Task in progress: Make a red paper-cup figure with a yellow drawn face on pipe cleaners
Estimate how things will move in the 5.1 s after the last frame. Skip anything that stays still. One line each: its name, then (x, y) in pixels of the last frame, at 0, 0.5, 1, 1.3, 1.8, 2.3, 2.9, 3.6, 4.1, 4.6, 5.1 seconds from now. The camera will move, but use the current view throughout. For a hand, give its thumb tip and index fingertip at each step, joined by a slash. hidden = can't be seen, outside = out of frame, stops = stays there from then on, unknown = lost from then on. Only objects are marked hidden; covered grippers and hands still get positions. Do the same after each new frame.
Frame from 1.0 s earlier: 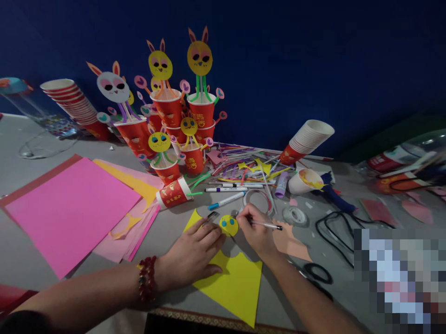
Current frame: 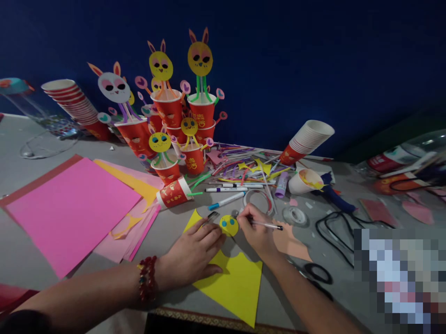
black ballpoint pen: (263, 224) (263, 224) (264, 224) (264, 224) (264, 224) (261, 224) (268, 223) (261, 246) stops
right hand: (242, 215)/(244, 223) (242, 215)/(244, 224) (243, 216)/(246, 224) (244, 216)/(246, 225) (244, 217)/(246, 225) (244, 209)/(244, 206) (242, 216)/(246, 219) (241, 235)/(242, 244) stops

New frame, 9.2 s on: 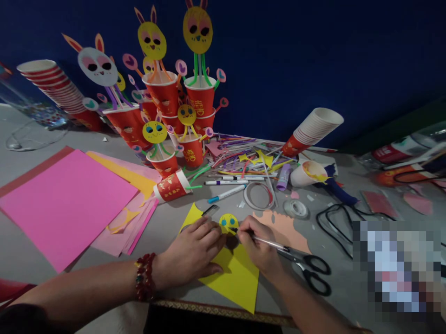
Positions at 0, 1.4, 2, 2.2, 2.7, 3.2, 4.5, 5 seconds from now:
black ballpoint pen: (260, 239) (263, 238) (263, 239) (262, 239) (267, 238) (259, 239) (258, 239) (270, 236)
right hand: (242, 229)/(244, 238) (245, 227)/(247, 237) (244, 227)/(247, 238) (245, 227)/(248, 238) (247, 226)/(249, 235) (241, 228)/(242, 238) (239, 228)/(241, 238) (246, 222)/(248, 227)

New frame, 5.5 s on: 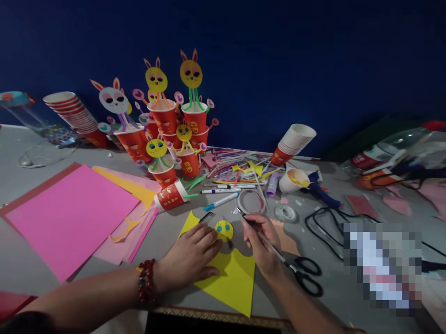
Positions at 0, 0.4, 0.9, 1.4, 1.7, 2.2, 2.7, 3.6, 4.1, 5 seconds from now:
black ballpoint pen: (261, 236) (262, 241) (292, 256) (292, 285) (297, 275) (265, 258) (261, 251) (272, 243) (281, 242) (287, 236)
left hand: (220, 275)/(224, 243) (220, 272)/(224, 244) (214, 245)/(210, 246) (210, 238)/(209, 240) (206, 239)/(210, 238) (227, 251)/(226, 227) (225, 241)/(224, 226) (217, 213)/(218, 209) (211, 189)/(214, 190) (217, 209)/(213, 206)
right hand: (245, 223)/(245, 221) (241, 232)/(244, 237) (277, 239)/(268, 230) (285, 270)/(267, 256) (297, 267)/(274, 250) (256, 243)/(243, 234) (248, 241)/(240, 235) (254, 232)/(251, 225) (266, 232)/(261, 228) (274, 231)/(269, 233)

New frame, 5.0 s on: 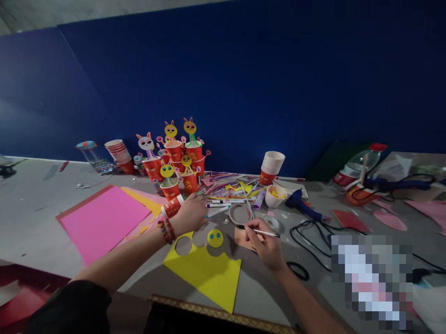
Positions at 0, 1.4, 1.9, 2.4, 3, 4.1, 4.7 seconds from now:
black ballpoint pen: (258, 231) (258, 248) (260, 244) (253, 224) hidden (211, 212) (211, 212)
black pen cap: hidden (230, 234) (234, 236) (239, 218) hidden (201, 215) (201, 215)
white marker with purple tip: (219, 205) (219, 205) (219, 205) (219, 205) (215, 200) (253, 228) (238, 236)
left hand: (209, 216)/(206, 214) (227, 228)/(223, 231) (230, 232)/(225, 237) (208, 203)/(211, 206) (192, 214)/(195, 211) (203, 263)/(203, 264) (208, 258)/(209, 259)
right hand: (247, 226)/(246, 230) (246, 240)/(240, 242) (247, 238)/(243, 240) (247, 224)/(243, 222) (219, 212)/(213, 212) (235, 226)/(238, 229) (220, 231)/(223, 238)

